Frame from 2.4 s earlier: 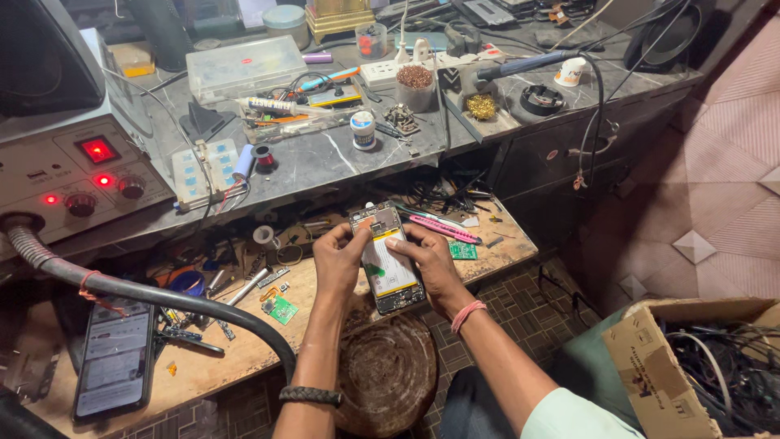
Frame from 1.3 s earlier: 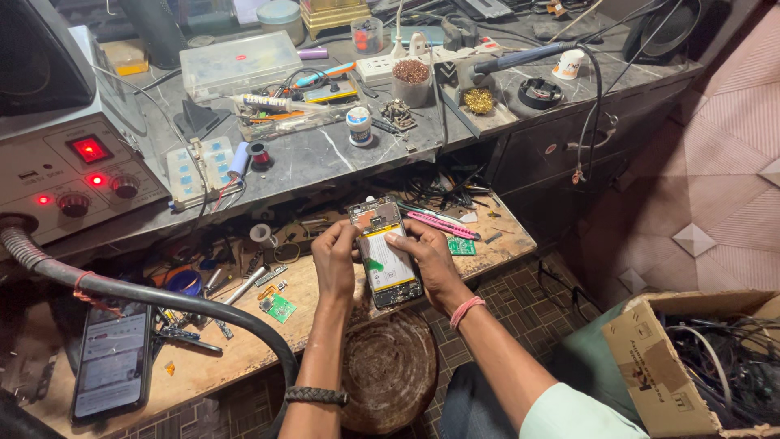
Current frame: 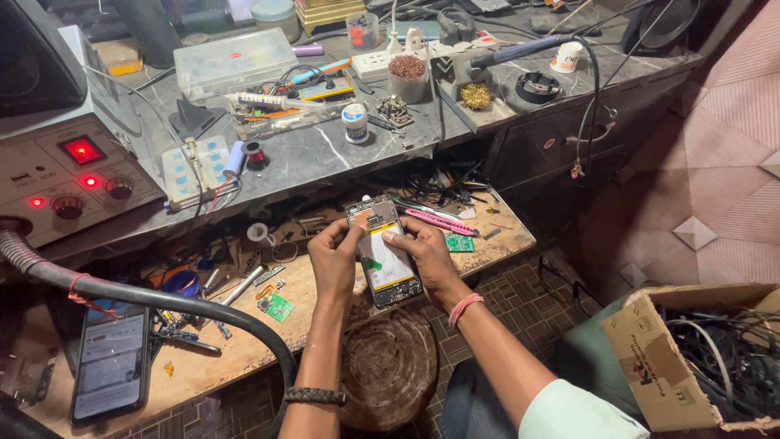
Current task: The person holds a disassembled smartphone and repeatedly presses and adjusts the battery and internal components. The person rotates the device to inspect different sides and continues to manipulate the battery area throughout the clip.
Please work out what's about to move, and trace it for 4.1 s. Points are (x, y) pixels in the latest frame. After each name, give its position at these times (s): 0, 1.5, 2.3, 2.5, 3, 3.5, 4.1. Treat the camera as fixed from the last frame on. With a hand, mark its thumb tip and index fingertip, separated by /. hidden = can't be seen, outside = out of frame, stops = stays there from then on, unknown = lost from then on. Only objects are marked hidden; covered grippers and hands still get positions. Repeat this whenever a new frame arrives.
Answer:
disassembled smartphone with exposed white battery: (384, 251) (385, 249) (393, 237) stops
left hand: (361, 227)/(366, 223) (367, 230)/(368, 218) (395, 273)/(361, 193) (391, 268)/(364, 192) (371, 221)/(370, 206) (374, 214)/(376, 210) (376, 214)/(377, 208)
right hand: (388, 236)/(380, 228) (383, 235)/(381, 231) (396, 224)/(391, 214) stops

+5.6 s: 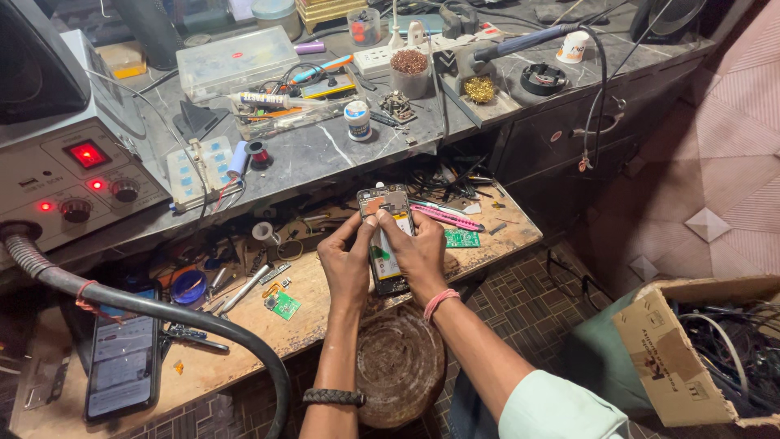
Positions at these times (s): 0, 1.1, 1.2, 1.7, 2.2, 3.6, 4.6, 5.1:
right hand: (381, 213)/(384, 225) (386, 226)/(384, 219) stops

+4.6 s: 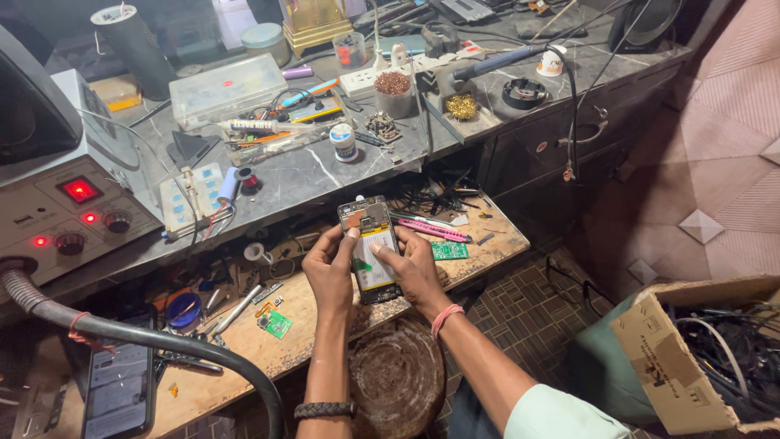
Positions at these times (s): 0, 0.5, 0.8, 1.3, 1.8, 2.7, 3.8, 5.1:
left hand: (352, 232)/(352, 224) (347, 233)/(353, 227) (355, 231)/(356, 227) (354, 232)/(356, 225) (352, 232)/(354, 227) (362, 243)/(355, 227) stops
right hand: (375, 246)/(372, 239) (373, 248)/(372, 243) (373, 250)/(371, 245) (372, 250)/(371, 244) (376, 249)/(372, 243) (382, 246)/(371, 235) (380, 262)/(375, 230) (384, 267)/(376, 230)

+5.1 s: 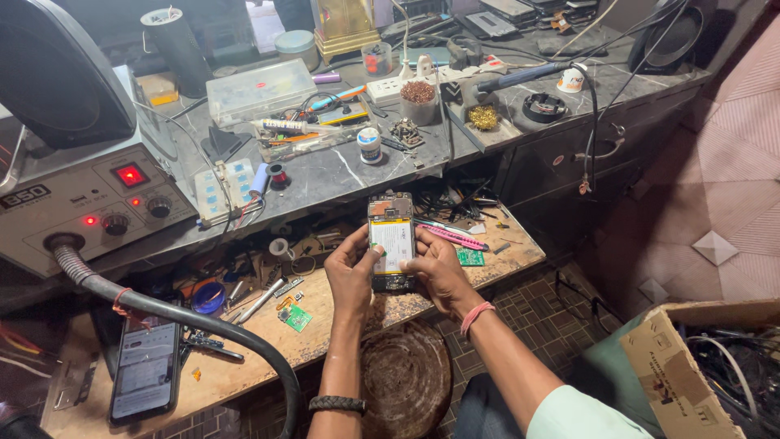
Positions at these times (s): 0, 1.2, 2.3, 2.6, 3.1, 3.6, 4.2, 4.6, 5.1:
right hand: (404, 266)/(397, 231) (412, 276)/(395, 233) (403, 274)/(394, 232) (401, 274)/(393, 233) (409, 277)/(390, 241) (426, 275)/(416, 251) (426, 262)/(416, 258) stops

